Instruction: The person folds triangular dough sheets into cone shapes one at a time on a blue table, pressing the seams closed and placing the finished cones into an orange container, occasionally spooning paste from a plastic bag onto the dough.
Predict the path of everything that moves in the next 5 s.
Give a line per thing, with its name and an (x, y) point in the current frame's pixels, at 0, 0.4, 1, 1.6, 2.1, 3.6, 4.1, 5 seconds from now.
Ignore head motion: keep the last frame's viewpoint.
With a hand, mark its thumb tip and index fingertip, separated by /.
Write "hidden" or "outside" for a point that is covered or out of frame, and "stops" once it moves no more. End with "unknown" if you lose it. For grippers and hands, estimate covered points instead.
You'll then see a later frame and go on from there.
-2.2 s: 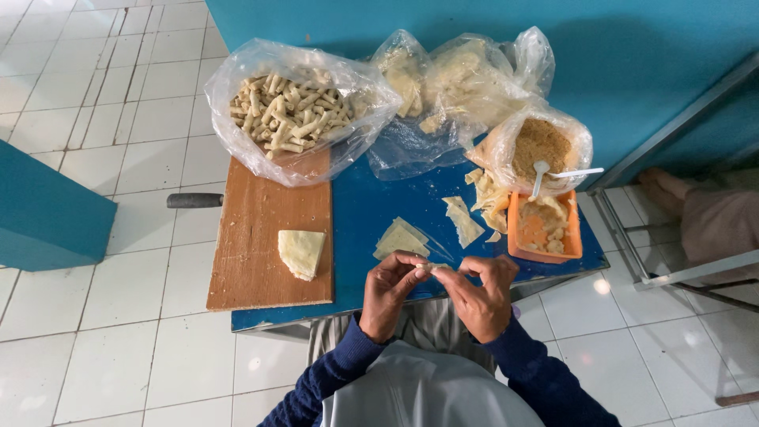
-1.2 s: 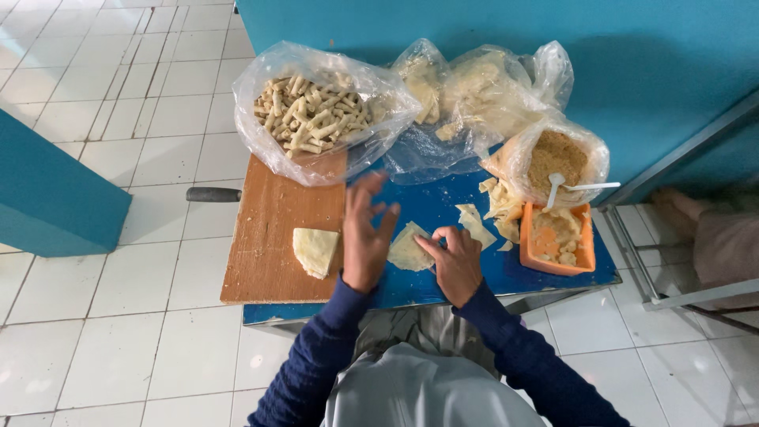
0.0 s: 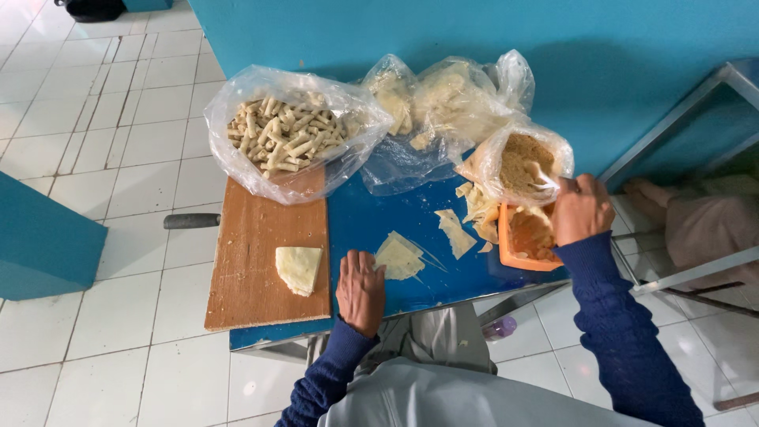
small white plastic spoon: (546, 177) (525, 185) (514, 196) (413, 262) (456, 237) (533, 183) stops
left hand: (379, 269)/(371, 266) (378, 271)/(370, 271) (381, 270)/(378, 261) (383, 269)/(379, 254) (388, 272)/(386, 252) (392, 261)/(389, 262) (398, 268)/(397, 260) (390, 258)/(392, 252)
right hand: (562, 186)/(563, 183) (543, 196)/(539, 188) (538, 208)/(529, 199) (450, 267)/(439, 258) (494, 258)/(486, 243) (413, 257)/(415, 254) (407, 267)/(407, 258) (407, 256)/(403, 249)

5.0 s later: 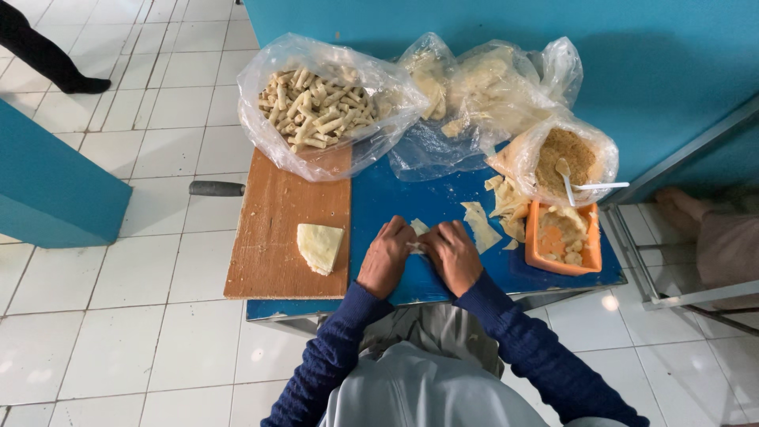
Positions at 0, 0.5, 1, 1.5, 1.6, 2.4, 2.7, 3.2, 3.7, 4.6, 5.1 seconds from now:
triangular dough wrapper: (415, 246) (414, 236) (415, 226) (376, 129) (342, 119) hidden hidden hidden hidden hidden hidden
triangular dough wrapper: hidden hidden (419, 238) (419, 238) (419, 238) (419, 238) (419, 238) (455, 237) (427, 255) (431, 256) (433, 256)
small white plastic spoon: (567, 181) (567, 181) (567, 181) (567, 181) (567, 181) (563, 167) (547, 176) (560, 176) (439, 253) (462, 248) (558, 187)
left hand: (409, 245)/(411, 239) (403, 258)/(407, 244) (405, 268)/(416, 246) (409, 254)/(409, 241) (407, 250)/(402, 236) (396, 244)/(393, 230) (392, 240)/(389, 238) (436, 223)/(435, 224) (404, 253)/(400, 243) (416, 258)/(412, 247) (421, 272)/(419, 253)
right hand: (425, 245)/(422, 237) (437, 241)/(419, 223) (425, 229)/(417, 219) (433, 134)/(424, 115) (440, 130)/(431, 115) (573, 186)/(571, 176) (557, 184)/(555, 174) (574, 199)/(574, 187) (468, 265)/(457, 255) (500, 266)/(486, 250) (538, 218)/(532, 203)

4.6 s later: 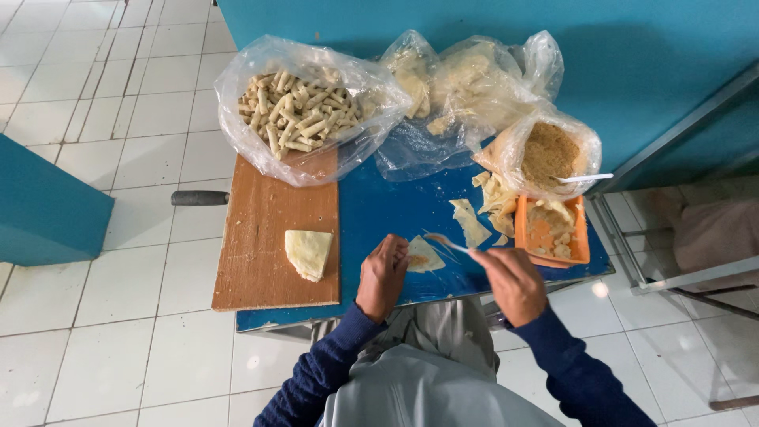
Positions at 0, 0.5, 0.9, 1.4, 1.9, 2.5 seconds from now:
small white plastic spoon: (452, 246) (544, 180) stops
left hand: (407, 258)/(403, 247) (412, 271)/(410, 252) (410, 261)/(409, 251) (411, 274)/(411, 256) (412, 250)/(412, 249) (417, 255)/(412, 251)
right hand: (490, 262)/(476, 247) (526, 212)/(519, 197) (448, 281)/(442, 267) (425, 266)/(428, 254) (428, 254)/(429, 250) (422, 255)/(424, 250)

